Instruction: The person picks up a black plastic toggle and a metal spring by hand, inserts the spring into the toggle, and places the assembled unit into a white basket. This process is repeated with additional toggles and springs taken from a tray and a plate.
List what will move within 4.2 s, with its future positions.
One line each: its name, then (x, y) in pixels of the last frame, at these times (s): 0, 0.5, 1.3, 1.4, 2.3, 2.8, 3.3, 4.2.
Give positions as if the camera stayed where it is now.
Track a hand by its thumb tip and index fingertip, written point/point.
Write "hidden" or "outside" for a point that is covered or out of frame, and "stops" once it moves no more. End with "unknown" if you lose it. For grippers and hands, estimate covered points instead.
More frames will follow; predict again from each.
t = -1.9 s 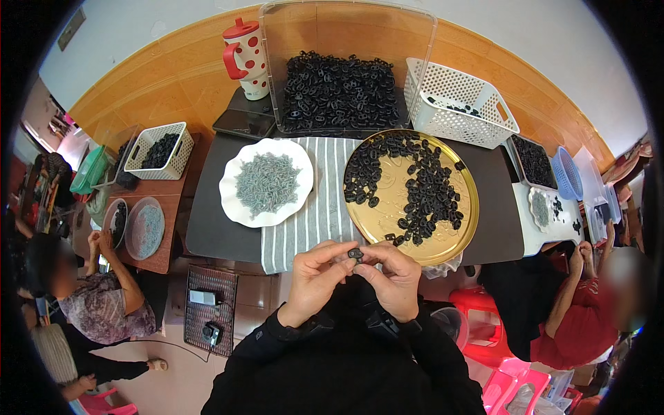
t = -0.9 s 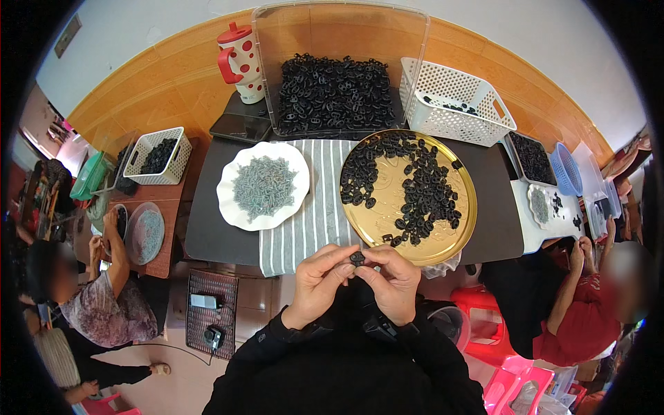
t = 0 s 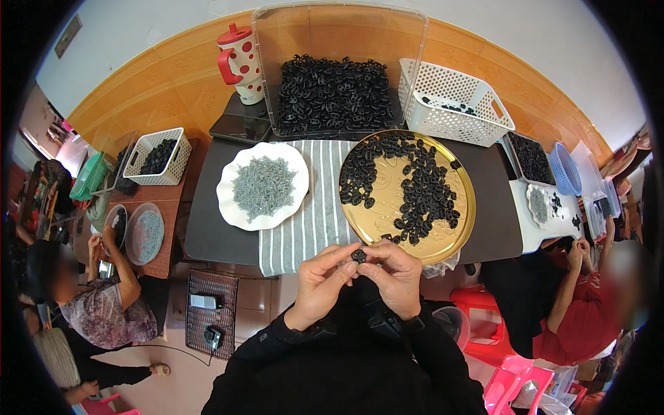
black plastic toggle: (358, 255) (360, 255) (361, 261) (360, 260) (360, 267) (361, 274) (388, 255) hidden
left hand: (354, 266)/(359, 243) (350, 260)/(358, 245) (352, 263)/(361, 251) (352, 263)/(361, 251) (359, 280)/(362, 256) (360, 283)/(363, 263) (358, 277)/(359, 250) (332, 267)/(337, 252)
right hand: (361, 266)/(364, 249) (365, 262)/(368, 253) (365, 268)/(374, 254) (365, 268)/(374, 253) (364, 275)/(367, 260) (364, 278)/(367, 270) (396, 252)/(393, 239) (375, 206)/(370, 203)

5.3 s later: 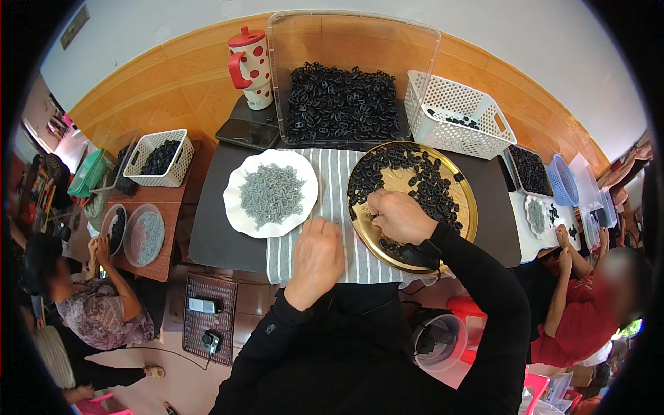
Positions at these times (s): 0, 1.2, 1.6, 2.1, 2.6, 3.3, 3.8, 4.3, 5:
black plastic toggle piece: hidden (375, 261) (376, 259) (377, 261) (378, 260) (378, 261) (376, 265) (395, 260) (414, 261)
left hand: (333, 239)/(336, 236) (365, 262)/(370, 256) (367, 264)/(370, 258) (367, 263)/(370, 258) (368, 263)/(372, 259) (368, 263)/(370, 260) (372, 268)/(375, 265) (375, 267)/(379, 254) (349, 220)/(348, 209)
right hand: (380, 219)/(378, 212) (380, 266)/(380, 257) (381, 264)/(381, 257) (383, 264)/(382, 258) (383, 264)/(383, 260) (383, 265)/(383, 262) (381, 267)/(382, 265) (399, 266)/(399, 260) (419, 266)/(418, 260)

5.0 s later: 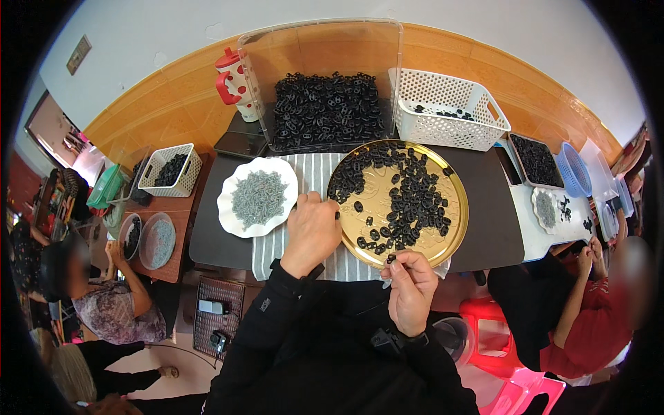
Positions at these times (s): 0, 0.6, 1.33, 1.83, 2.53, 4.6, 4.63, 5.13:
black plastic toggle piece: (391, 258) (385, 255) (347, 265) (344, 270) (343, 273) (347, 300) stops
black plastic toggle piece: hidden (341, 217) (333, 258) (338, 262) (340, 266) (344, 298) stops
left hand: (332, 220)/(332, 209) (333, 217)/(337, 213) (328, 261)/(335, 246) (332, 266)/(340, 250) (334, 272)/(343, 256) (339, 301)/(355, 275) stops
right hand: (396, 263)/(396, 258) (391, 258)/(390, 247) (351, 266)/(354, 258) (350, 270)/(351, 263) (349, 271)/(349, 266) (347, 303)/(337, 288) stops

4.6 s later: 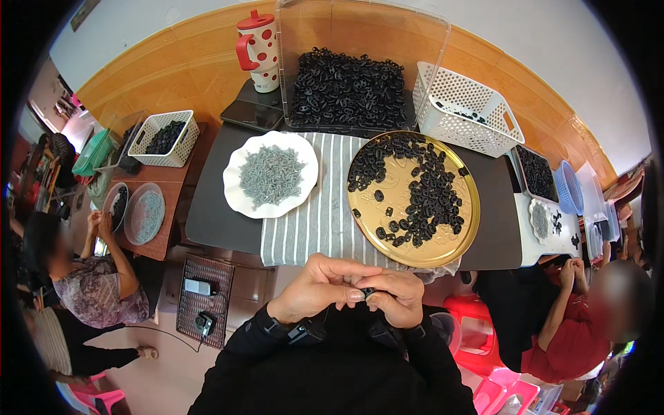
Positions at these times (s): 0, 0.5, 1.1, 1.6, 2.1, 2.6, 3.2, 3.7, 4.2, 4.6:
black plastic toggle piece: (379, 195) (379, 195) (379, 195) (383, 198) hidden hidden hidden (312, 232) stops
black plastic toggle piece: (389, 212) (389, 212) (389, 212) (389, 212) (389, 212) hidden hidden (370, 260) (364, 268) (364, 268)
small metal spring: hidden hidden hidden hidden hidden hidden hidden (356, 257) (360, 268) (362, 269)
left hand: (360, 294)/(378, 267) (363, 291)/(377, 264) (341, 267)/(349, 255) (338, 266)/(347, 256) (352, 265)/(357, 248) (315, 236)/(320, 225) (339, 234)/(339, 232) (350, 255)/(352, 254) (354, 268)/(355, 254) (355, 271)/(356, 257)
right hand: (367, 295)/(360, 281) (368, 297)/(360, 281) (431, 180)/(427, 176) (389, 203)/(389, 194) (362, 270)/(363, 262) (392, 213)/(393, 209) (390, 211)/(397, 206) (376, 261)/(375, 255) (371, 266)/(370, 260) (372, 266)/(370, 264)

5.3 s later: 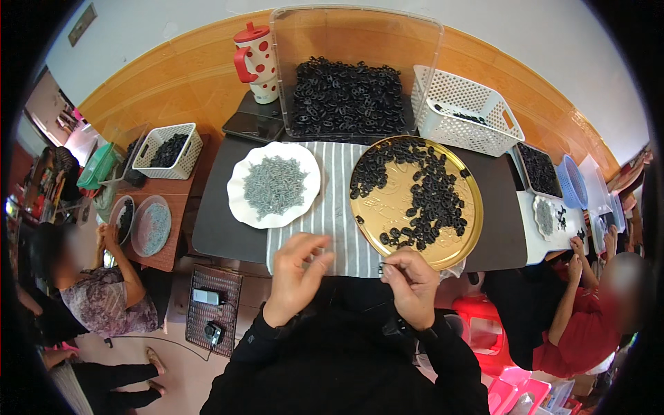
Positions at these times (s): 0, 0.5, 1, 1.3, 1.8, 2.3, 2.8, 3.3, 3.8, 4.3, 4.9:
black plastic toggle piece: (317, 242) (318, 243) (345, 248) (351, 249) (353, 252) (356, 254) (358, 257) (359, 263) stops
black plastic toggle piece: (381, 269) (375, 272) (362, 268) stops
small metal spring: (380, 271) (373, 274) (359, 270) (356, 266) (355, 267) (355, 266) hidden hidden hidden hidden hidden
left hand: (333, 262)/(334, 242) (313, 246)/(318, 234) (337, 250)/(344, 237) (340, 251)/(350, 239) (340, 253)/(348, 243) (344, 254)/(349, 246) (347, 259)/(352, 250) (350, 263)/(355, 256) (354, 270)/(359, 258) (354, 276)/(358, 262) (351, 272)/(354, 260)
right hand: (386, 269)/(385, 265) (381, 270)/(377, 264) (362, 272)/(364, 259) (359, 269)/(360, 258) (356, 272)/(358, 263) (358, 271)/(359, 264) (359, 272)/(365, 267) (361, 273)/(368, 267) (363, 274)/(365, 257) stops

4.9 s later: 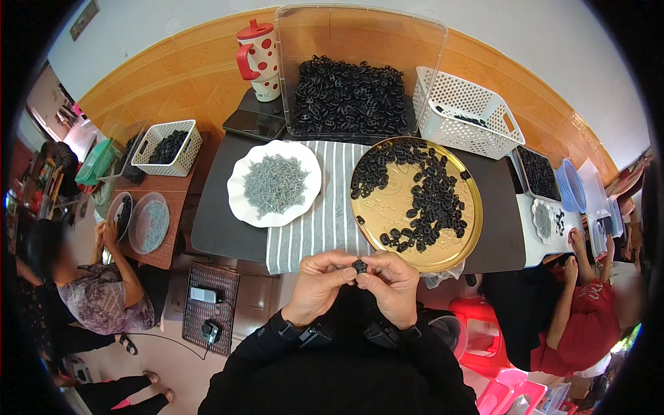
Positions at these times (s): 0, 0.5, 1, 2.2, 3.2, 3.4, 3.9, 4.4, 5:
left hand: (352, 272)/(355, 260) (351, 267)/(351, 262) (353, 270)/(354, 263) (347, 263)/(350, 258) (352, 270)/(353, 265) (353, 271)/(354, 266) (359, 279)/(360, 264) (355, 276)/(355, 268) (358, 281)/(357, 274)
right hand: (359, 276)/(362, 260) (363, 274)/(371, 256) (366, 274)/(376, 260) (363, 273)/(373, 261) (363, 276)/(369, 258) (363, 279)/(366, 258) (366, 281)/(369, 263) (364, 281)/(366, 259) (362, 286)/(364, 269)

